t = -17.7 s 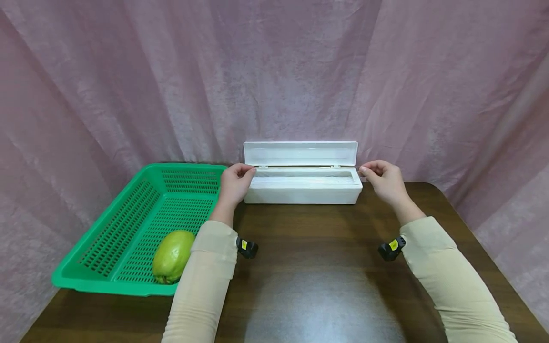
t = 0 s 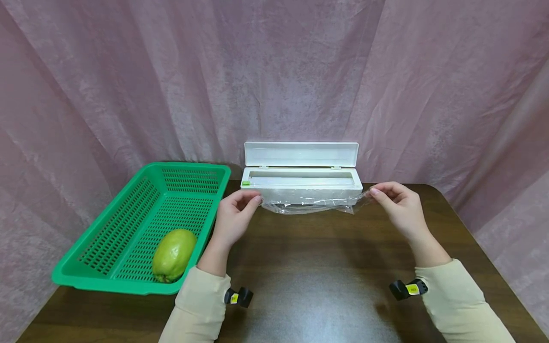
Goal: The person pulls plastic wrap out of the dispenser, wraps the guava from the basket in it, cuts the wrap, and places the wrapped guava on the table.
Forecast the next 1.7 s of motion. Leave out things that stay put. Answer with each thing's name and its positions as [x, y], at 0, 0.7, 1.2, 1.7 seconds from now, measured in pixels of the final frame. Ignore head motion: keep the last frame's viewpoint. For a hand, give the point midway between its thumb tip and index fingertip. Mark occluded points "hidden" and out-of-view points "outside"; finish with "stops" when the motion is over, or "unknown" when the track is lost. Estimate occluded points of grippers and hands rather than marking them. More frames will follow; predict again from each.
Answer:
clear plastic wrap: [309, 201] [309, 209] [307, 215] [305, 219]
left hand: [259, 196] [259, 207] [259, 215] [259, 224]
right hand: [368, 191] [362, 206] [355, 219] [354, 230]

